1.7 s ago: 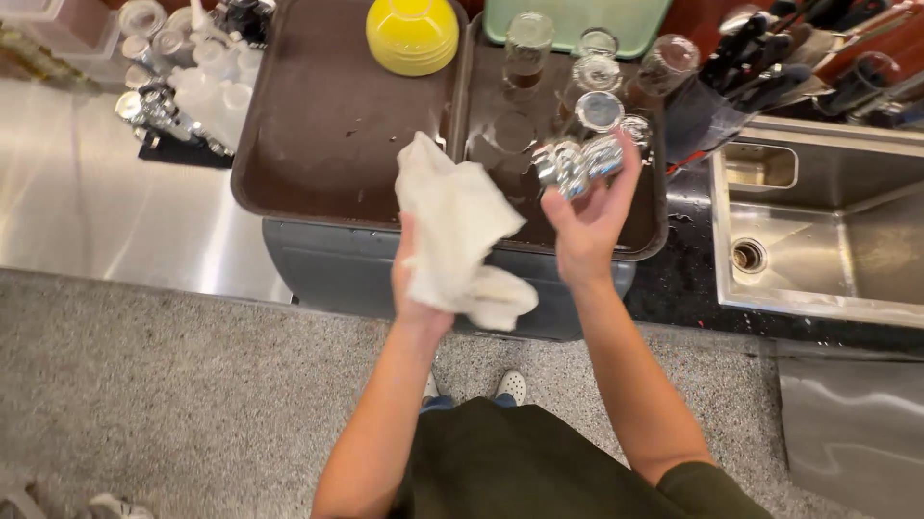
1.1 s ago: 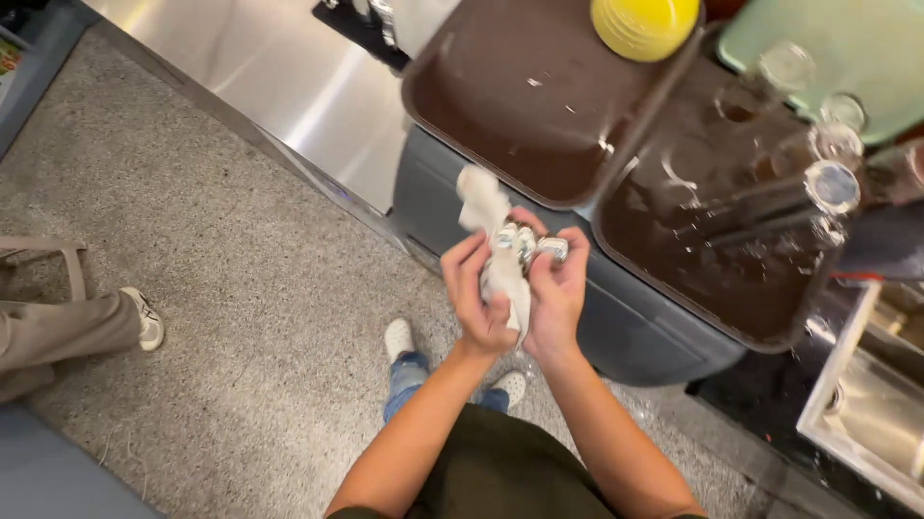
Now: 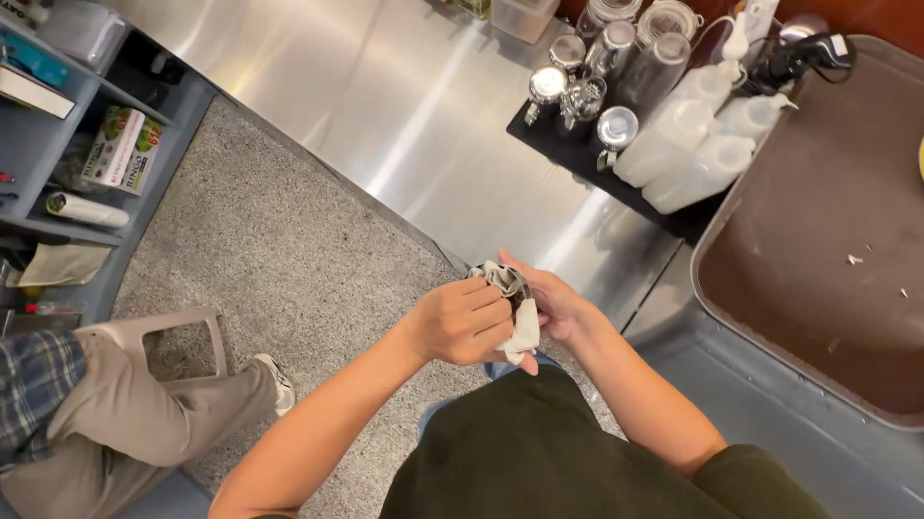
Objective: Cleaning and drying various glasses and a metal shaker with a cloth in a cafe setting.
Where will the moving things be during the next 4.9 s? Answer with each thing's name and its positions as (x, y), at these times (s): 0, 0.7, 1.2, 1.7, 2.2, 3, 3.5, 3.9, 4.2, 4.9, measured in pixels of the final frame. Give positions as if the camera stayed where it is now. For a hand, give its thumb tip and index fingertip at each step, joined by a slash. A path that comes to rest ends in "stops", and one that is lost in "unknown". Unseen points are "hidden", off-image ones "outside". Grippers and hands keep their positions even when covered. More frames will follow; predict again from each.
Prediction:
white cloth: (517, 317) (449, 166) (428, 132) (449, 104) (444, 137) (625, 398) (812, 428) outside outside outside
small metal shaker lid: (511, 285) (473, 180) (455, 162) (572, 47) (592, 67) stops
left hand: (522, 343)/(497, 326) (433, 117)/(461, 153) (452, 116)/(435, 149) (470, 53)/(452, 91) (465, 94)/(449, 126) (654, 357)/(670, 403) (807, 365)/(860, 405) outside outside outside
right hand: (512, 252)/(492, 284) (492, 166)/(486, 172) (464, 146)/(469, 145) outside/(597, 17) (538, 42)/(588, 51) (681, 451)/(671, 434) outside outside outside outside

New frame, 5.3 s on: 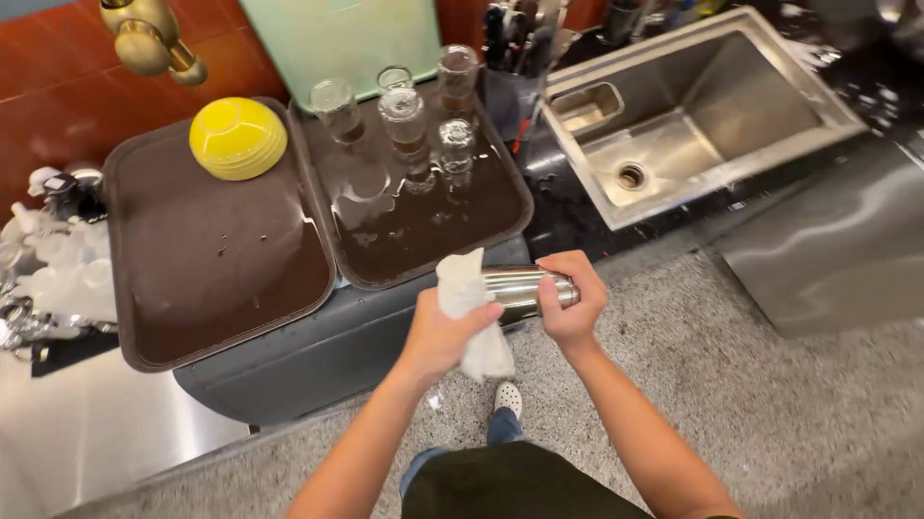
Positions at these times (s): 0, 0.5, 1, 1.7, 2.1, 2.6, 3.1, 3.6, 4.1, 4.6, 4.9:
white cloth: (471, 306) (482, 515) (575, 511) outside outside outside outside outside outside outside outside
tall metal shaker tin: (520, 291) (464, 438) (554, 475) (531, 422) (489, 504) outside (519, 517) outside outside outside outside
left hand: (497, 309)/(494, 296) (441, 504)/(450, 491) outside outside outside outside/(510, 498) outside outside outside outside outside
right hand: (540, 281)/(543, 267) (483, 385)/(477, 392) (587, 401)/(585, 411) (544, 424)/(515, 439) (496, 489)/(482, 472) outside/(493, 474) (532, 480)/(501, 419) (452, 463)/(417, 454) (361, 507)/(334, 512) outside outside/(279, 513)

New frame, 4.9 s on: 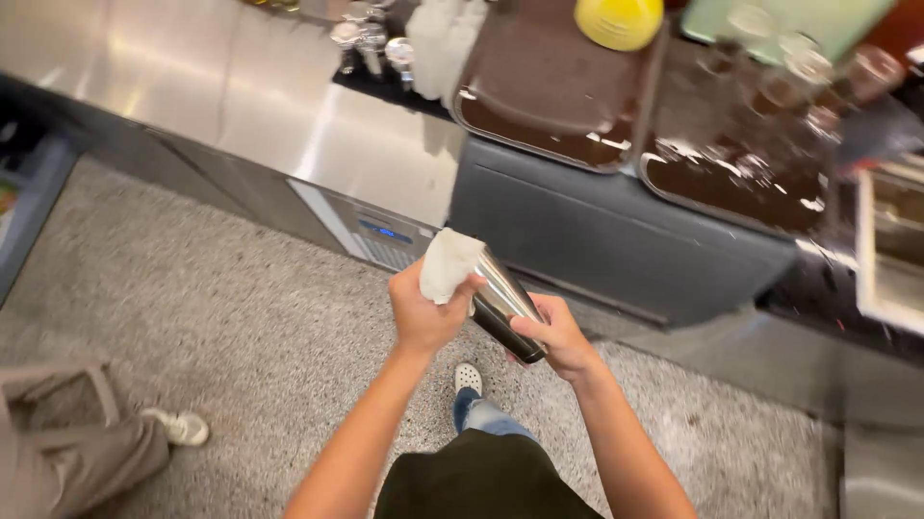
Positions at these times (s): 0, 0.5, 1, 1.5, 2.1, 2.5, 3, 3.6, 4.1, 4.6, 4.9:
white cloth: (449, 264) (439, 300) (558, 400) (536, 501) (453, 385) (402, 384) (315, 477) outside outside outside outside
tall metal shaker tin: (501, 306) (452, 264) (583, 365) (576, 515) (472, 429) (409, 439) outside outside outside outside outside
left hand: (472, 267)/(461, 257) (449, 341)/(455, 305) (520, 427)/(618, 381) outside (415, 401)/(448, 431) (370, 412)/(405, 441) (302, 492)/(318, 499) outside outside outside outside
right hand: (515, 322)/(498, 309) (502, 240)/(469, 249) (633, 392)/(609, 376) outside (503, 485)/(502, 473) (408, 510)/(416, 501) outside outside outside outside outside

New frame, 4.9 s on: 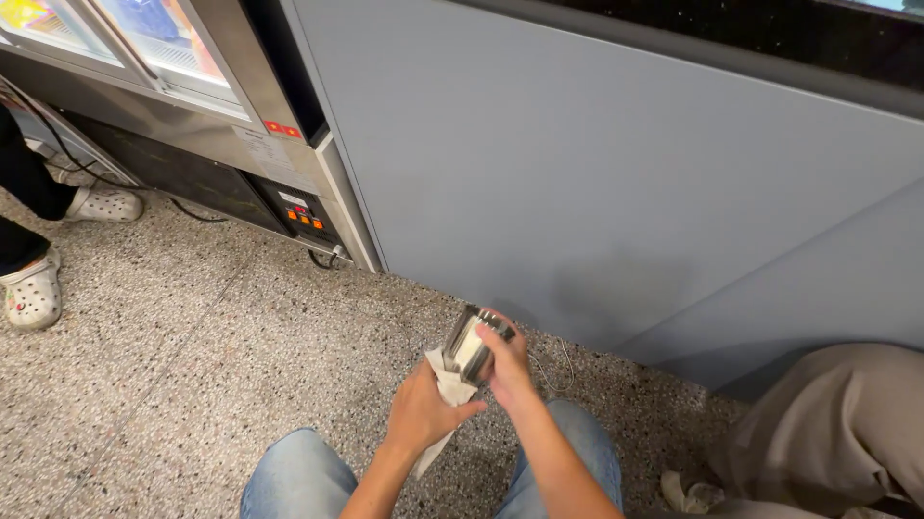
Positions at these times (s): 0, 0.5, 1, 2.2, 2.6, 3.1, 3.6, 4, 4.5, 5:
white cloth: (446, 389) (459, 354) (469, 278) outside outside hidden hidden hidden hidden hidden
tall metal shaker tin: (475, 347) (489, 311) (487, 326) (298, 486) outside outside hidden hidden hidden hidden
left hand: (482, 405)/(446, 358) (493, 347)/(481, 322) (494, 294)/(465, 263) (295, 498)/(242, 484) outside unknown
right hand: (480, 330)/(480, 311) (502, 319)/(493, 299) (492, 305)/(476, 309) (372, 515)/(345, 428) outside outside unknown

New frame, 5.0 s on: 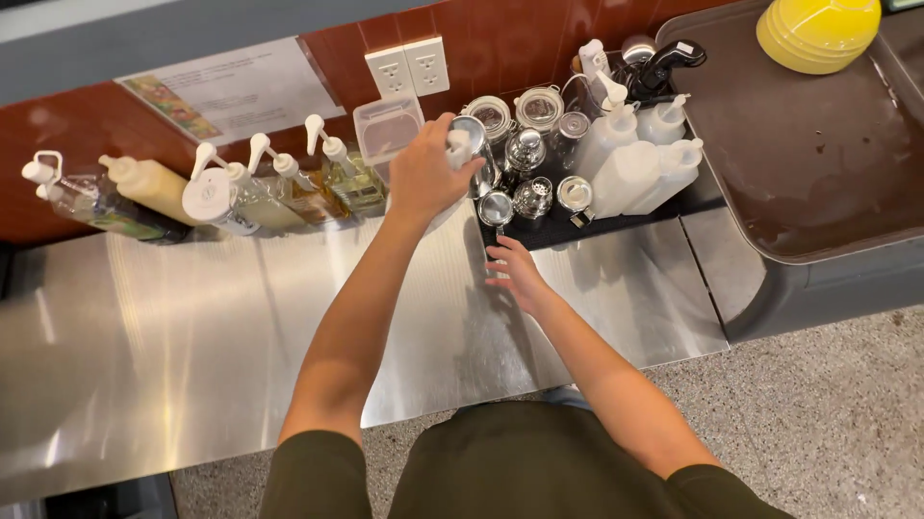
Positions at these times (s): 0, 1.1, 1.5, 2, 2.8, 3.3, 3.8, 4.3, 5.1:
white cloth: (456, 147) (482, 174) (488, 189) (488, 187) (533, 183) (528, 187) (524, 193) (527, 205) (822, 359)
tall metal shaker tin: (469, 150) (493, 186) (495, 198) (493, 194) (536, 188) (537, 197) (532, 201) (538, 208) (538, 208)
left hand: (482, 161)/(451, 115) (503, 188)/(479, 153) (508, 209)/(484, 170) (508, 202)/(481, 167) (553, 200)/(530, 156) (536, 211)/(552, 160) (532, 218)/(540, 169) (535, 224)/(536, 167) (799, 366)/(796, 347)
right hand: (494, 247)/(494, 240) (494, 268)/(502, 247) (490, 259)/(497, 251) (497, 252)/(499, 254) (529, 246)/(548, 227) (534, 240)/(546, 230) (493, 254)/(502, 252) (515, 266)/(524, 258) (862, 348)/(844, 338)

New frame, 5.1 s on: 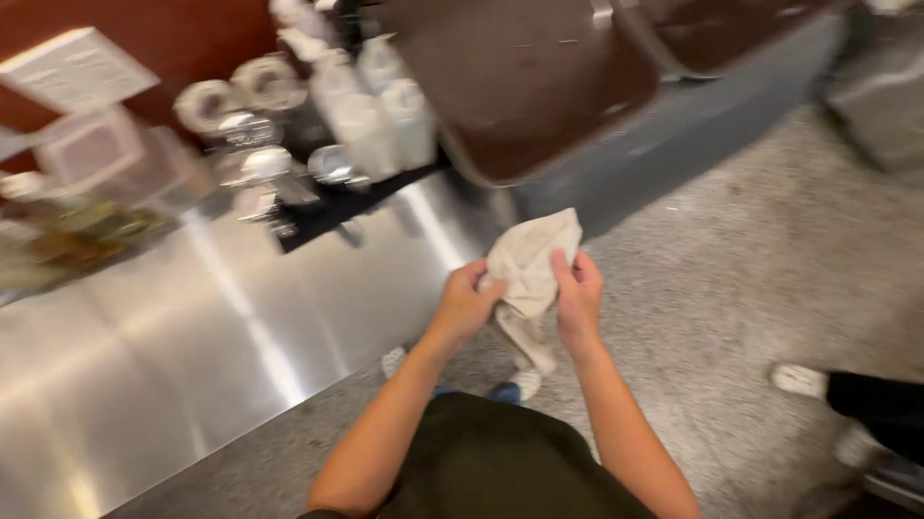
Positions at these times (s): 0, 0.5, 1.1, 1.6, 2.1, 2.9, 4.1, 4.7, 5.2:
white cloth: (530, 271) (667, 214) (762, 28) outside outside outside outside outside outside
left hand: (506, 284)/(511, 266) (656, 195)/(671, 183) (726, 4)/outside outside outside outside outside outside outside
right hand: (557, 252)/(550, 246) (687, 177)/(686, 165) outside outside outside outside outside outside outside

